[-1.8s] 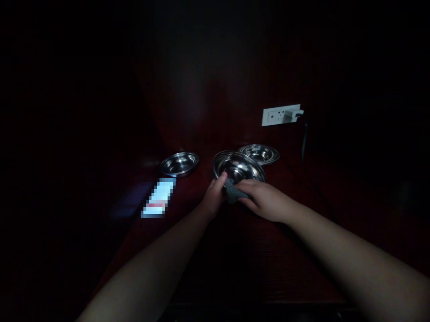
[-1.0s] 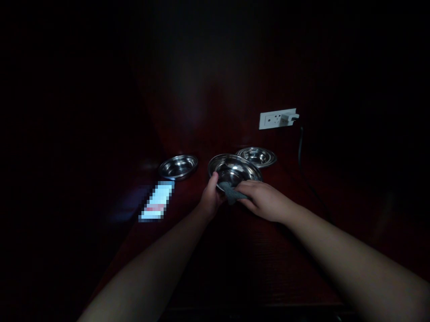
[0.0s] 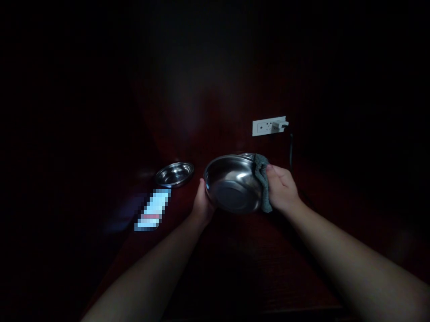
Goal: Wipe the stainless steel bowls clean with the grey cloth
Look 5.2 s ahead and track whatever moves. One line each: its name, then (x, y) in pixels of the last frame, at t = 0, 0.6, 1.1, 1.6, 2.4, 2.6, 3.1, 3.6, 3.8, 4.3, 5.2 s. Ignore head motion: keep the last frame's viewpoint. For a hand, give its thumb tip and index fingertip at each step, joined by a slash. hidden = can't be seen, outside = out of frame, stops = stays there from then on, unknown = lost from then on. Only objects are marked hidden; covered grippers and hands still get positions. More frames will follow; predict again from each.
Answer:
stainless steel bowl: (234, 183) (232, 192) (230, 188) (233, 190) (233, 193) (240, 189) (239, 197) (236, 196) (236, 196) (220, 190) (228, 192)
grey cloth: (263, 181) (256, 182) (256, 184) (252, 182) (256, 176) (265, 166) (257, 168) (239, 168) (228, 180) (211, 189) (242, 166)
left hand: (204, 177)/(218, 175) (201, 180)/(205, 181) (201, 179)/(212, 178) (205, 181)/(209, 177) (201, 177)/(209, 187) (209, 180)/(215, 187) (210, 182)/(219, 191) (209, 189)/(221, 187) (209, 189)/(223, 188) (205, 182)/(214, 176) (199, 182)/(216, 178)
right hand: (265, 166)/(265, 185) (254, 170)/(256, 187) (256, 168)/(255, 185) (252, 177)/(259, 190) (258, 169)/(259, 181) (267, 158)/(265, 172) (259, 162)/(259, 176) (242, 187)/(234, 172) (234, 198)/(224, 175) (224, 207)/(209, 191) (244, 179)/(239, 170)

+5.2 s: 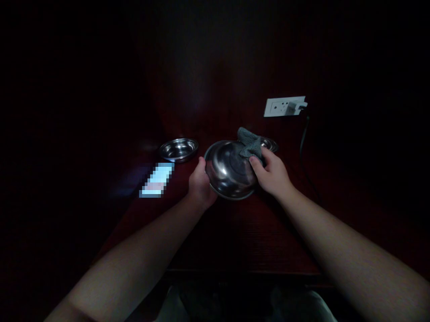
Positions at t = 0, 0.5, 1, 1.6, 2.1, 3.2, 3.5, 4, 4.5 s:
stainless steel bowl: (232, 170) (239, 179) (249, 195) (230, 173) (214, 158) (238, 178) (238, 180) (220, 169) (214, 162)
grey cloth: (251, 144) (250, 147) (237, 173) (218, 175) (225, 162) (250, 149) (223, 162) (214, 174) (217, 168)
left hand: (204, 157)/(222, 155) (212, 160)/(229, 162) (223, 167)/(237, 167) (207, 160)/(230, 158) (181, 153)/(193, 146) (211, 159)/(224, 162) (217, 167)/(224, 164) (192, 155)/(213, 153) (183, 154)/(198, 147)
right hand: (251, 158)/(247, 149) (247, 164)/(245, 152) (237, 194)/(232, 162) (228, 197)/(213, 181) (237, 180)/(224, 164) (249, 162)/(242, 147) (231, 186)/(221, 168) (222, 200)/(209, 186) (229, 190)/(217, 175)

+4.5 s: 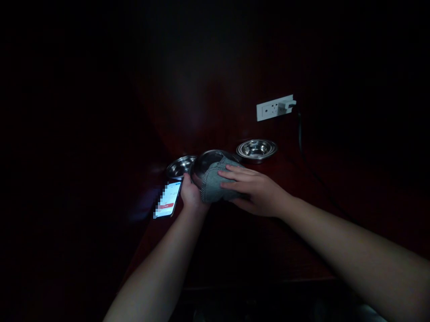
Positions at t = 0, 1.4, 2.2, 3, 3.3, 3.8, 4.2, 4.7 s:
stainless steel bowl: (217, 174) (237, 184) (237, 182) stops
grey cloth: (218, 181) (247, 156) (248, 156) (246, 158) (246, 158) (248, 157) stops
left hand: (186, 172)/(199, 163) (208, 171)/(220, 176) (209, 173)/(223, 180) (213, 176)/(226, 185) (213, 176)/(223, 182) (216, 177)/(229, 183) (217, 178)/(231, 187) (218, 179)/(231, 187)
right hand: (234, 199)/(219, 187) (246, 168)/(242, 157) (245, 171)/(241, 158) (245, 176)/(241, 153) (247, 179)/(244, 148) (254, 170)/(241, 155) (252, 168)/(241, 155) (251, 169)/(244, 159)

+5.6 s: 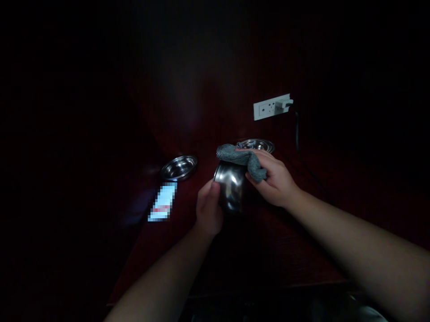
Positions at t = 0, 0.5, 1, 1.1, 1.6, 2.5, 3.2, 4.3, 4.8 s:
grey cloth: (244, 159) (251, 155) (254, 155) stops
left hand: (213, 181)/(227, 189) (217, 183)/(228, 196) (216, 184)/(230, 197) (216, 185)/(231, 197) (218, 185)/(229, 199) (218, 185)/(228, 200) (218, 185)/(228, 201) (219, 185)/(229, 201) (221, 186)/(229, 204)
right hand: (247, 175)/(235, 160) (249, 169)/(243, 159) (250, 169)/(246, 164) (250, 169)/(247, 163) (251, 170)/(247, 163) (252, 169)/(248, 163) (252, 169)/(248, 163) (251, 170)/(249, 166) (249, 170)/(256, 171)

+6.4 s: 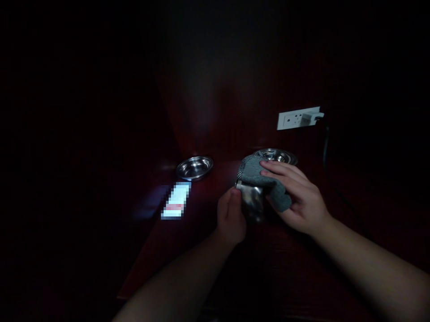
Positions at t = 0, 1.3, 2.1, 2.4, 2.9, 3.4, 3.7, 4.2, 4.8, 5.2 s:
stainless steel bowl: (259, 190) (257, 190) (253, 183) (253, 183) (250, 182) (242, 176) (245, 171) (254, 180) (253, 191) (255, 197)
grey cloth: (261, 176) (259, 180) (260, 179) (255, 182) (253, 185) (264, 174) (272, 168) (281, 163) (281, 171) (289, 174)
left hand: (235, 188)/(250, 201) (235, 182)/(251, 190) (244, 181)/(252, 176) (248, 182)/(252, 174) (233, 175)/(243, 173) (220, 172)/(227, 169) (224, 172)/(231, 167) (226, 176)/(237, 173) (221, 178)/(232, 178) (221, 175)/(240, 176)
right hand: (270, 198)/(261, 175) (269, 201)/(257, 179) (269, 200)/(259, 172) (272, 202)/(254, 175) (273, 208)/(249, 184) (271, 191)/(259, 168) (273, 182)/(265, 161) (280, 173)/(273, 176) (275, 175)/(267, 176) (278, 167)/(271, 174)

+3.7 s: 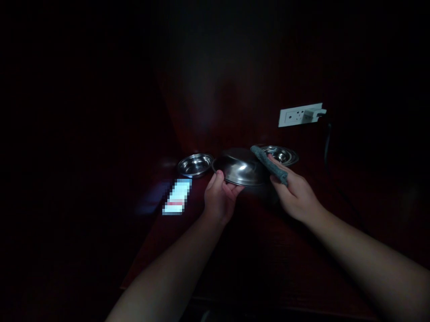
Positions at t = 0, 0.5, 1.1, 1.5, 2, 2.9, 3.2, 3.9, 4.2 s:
stainless steel bowl: (243, 167) (252, 176) (251, 188) (253, 193) (263, 175) (237, 166) (242, 167) (257, 179) (248, 180)
grey cloth: (269, 165) (279, 159) (279, 168) (287, 170) (301, 167) (283, 168) (277, 168) stops
left hand: (222, 168)/(230, 164) (225, 172)/(235, 169) (220, 174)/(231, 174) (220, 171)/(238, 173) (257, 196)/(260, 184) (247, 184)/(243, 174) (247, 184)/(245, 176) (237, 177)/(241, 175) (253, 192)/(253, 178)
right hand: (271, 178)/(263, 158) (278, 169)/(271, 172) (273, 171)/(266, 172) (276, 163)/(269, 171) (292, 160)/(288, 162) unknown

